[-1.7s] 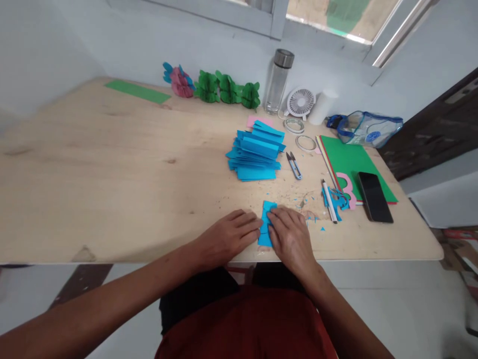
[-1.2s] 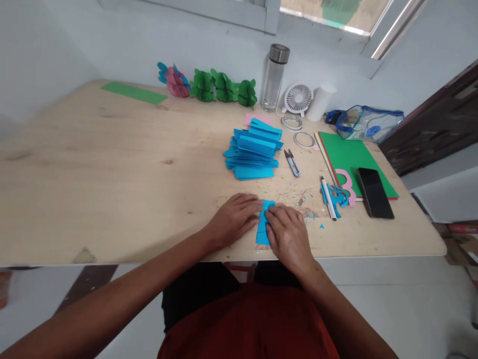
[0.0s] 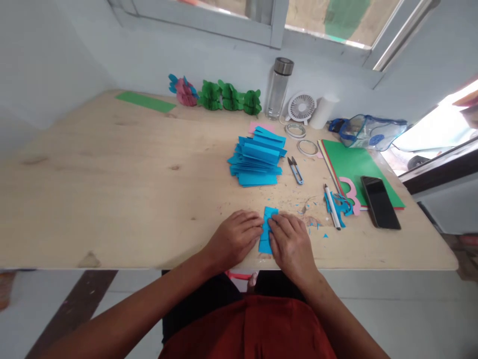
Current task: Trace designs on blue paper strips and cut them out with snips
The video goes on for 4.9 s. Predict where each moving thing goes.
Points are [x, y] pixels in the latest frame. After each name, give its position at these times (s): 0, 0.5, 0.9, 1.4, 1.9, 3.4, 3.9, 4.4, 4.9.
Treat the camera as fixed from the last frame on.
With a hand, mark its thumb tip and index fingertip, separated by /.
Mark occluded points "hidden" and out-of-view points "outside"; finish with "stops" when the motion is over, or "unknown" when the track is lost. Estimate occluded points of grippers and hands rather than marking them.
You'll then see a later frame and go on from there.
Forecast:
white pen: [332, 207] [332, 207] [332, 207] [332, 207] [332, 207] [332, 207] [329, 210] [313, 213] [276, 236]
left hand: [259, 234]/[266, 236] [255, 232]/[265, 227] [255, 236]/[266, 231] [264, 241]/[268, 222] [264, 242]/[269, 221] [261, 239]/[269, 230] stops
right hand: [272, 232]/[265, 223] [272, 233]/[266, 223] [272, 234]/[265, 223] [271, 233]/[265, 225] [271, 233]/[265, 224] [338, 204]/[330, 199] [332, 201]/[330, 208] [297, 209]/[290, 204] [272, 227]/[262, 214]

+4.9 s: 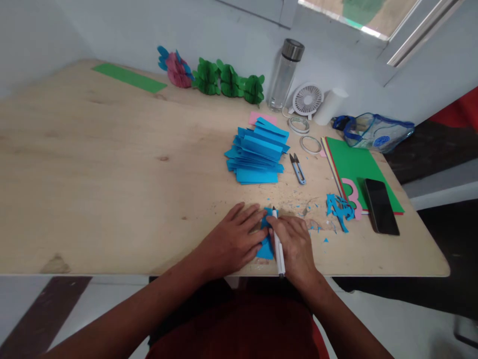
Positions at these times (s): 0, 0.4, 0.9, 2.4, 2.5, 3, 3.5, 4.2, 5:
white pen: [278, 243] [300, 234] [296, 210] [297, 215] [299, 217] [301, 222] [302, 223] [300, 213] [293, 208]
right hand: [273, 232]/[263, 216] [282, 222]/[276, 207] [274, 209]/[276, 209] [276, 213]/[277, 215] [277, 214]/[278, 217] [279, 217]/[279, 220] [279, 219]/[279, 221] [278, 212]/[279, 215] [274, 208]/[274, 211]

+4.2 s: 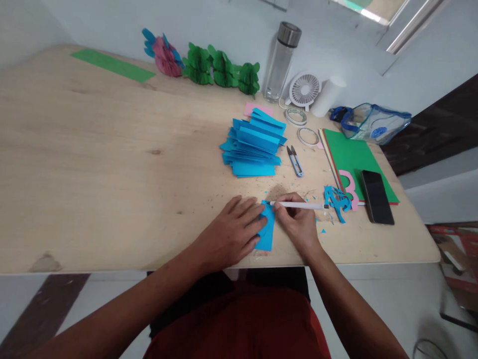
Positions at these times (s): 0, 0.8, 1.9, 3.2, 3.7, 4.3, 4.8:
white pen: [298, 204] [291, 201] [313, 230] [299, 217] [300, 221] [303, 226] [304, 231]
right hand: [276, 204]/[277, 207] [271, 201]/[271, 204] [290, 222]/[282, 216] [279, 212]/[277, 214] [280, 215]/[278, 218] [282, 220]/[280, 222] [283, 223]/[280, 226]

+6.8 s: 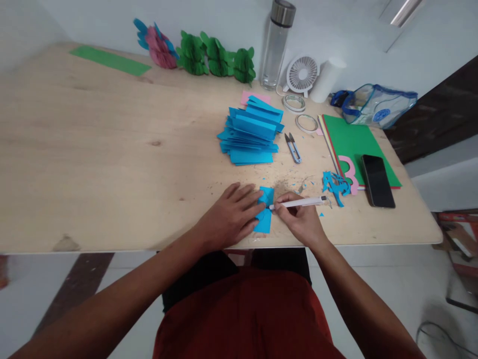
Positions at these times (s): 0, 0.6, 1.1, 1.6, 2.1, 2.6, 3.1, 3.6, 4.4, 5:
white pen: [298, 202] [299, 206] [300, 207] [305, 205] [298, 210] [300, 213] [303, 218] [302, 220] [303, 224] [304, 228]
right hand: [274, 205]/[275, 208] [275, 206]/[276, 210] [277, 207]/[278, 209] [282, 204]/[283, 207] [277, 208]/[276, 212] [278, 211]/[276, 213] [280, 215]/[279, 219] [281, 217]/[280, 221] [281, 219]/[280, 224] [281, 223]/[281, 228]

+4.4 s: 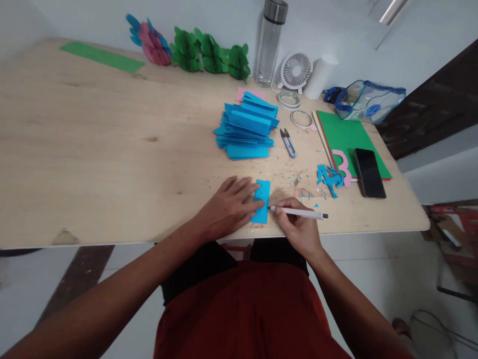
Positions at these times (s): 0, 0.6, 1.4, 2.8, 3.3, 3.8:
white pen: [298, 212] [299, 216] [299, 215] [294, 234] [286, 241] [289, 230]
right hand: [277, 209]/[276, 213] [277, 212]/[277, 217] [277, 212]/[276, 217] [275, 219]/[266, 210] [270, 223]/[260, 209] [265, 224]/[265, 225]

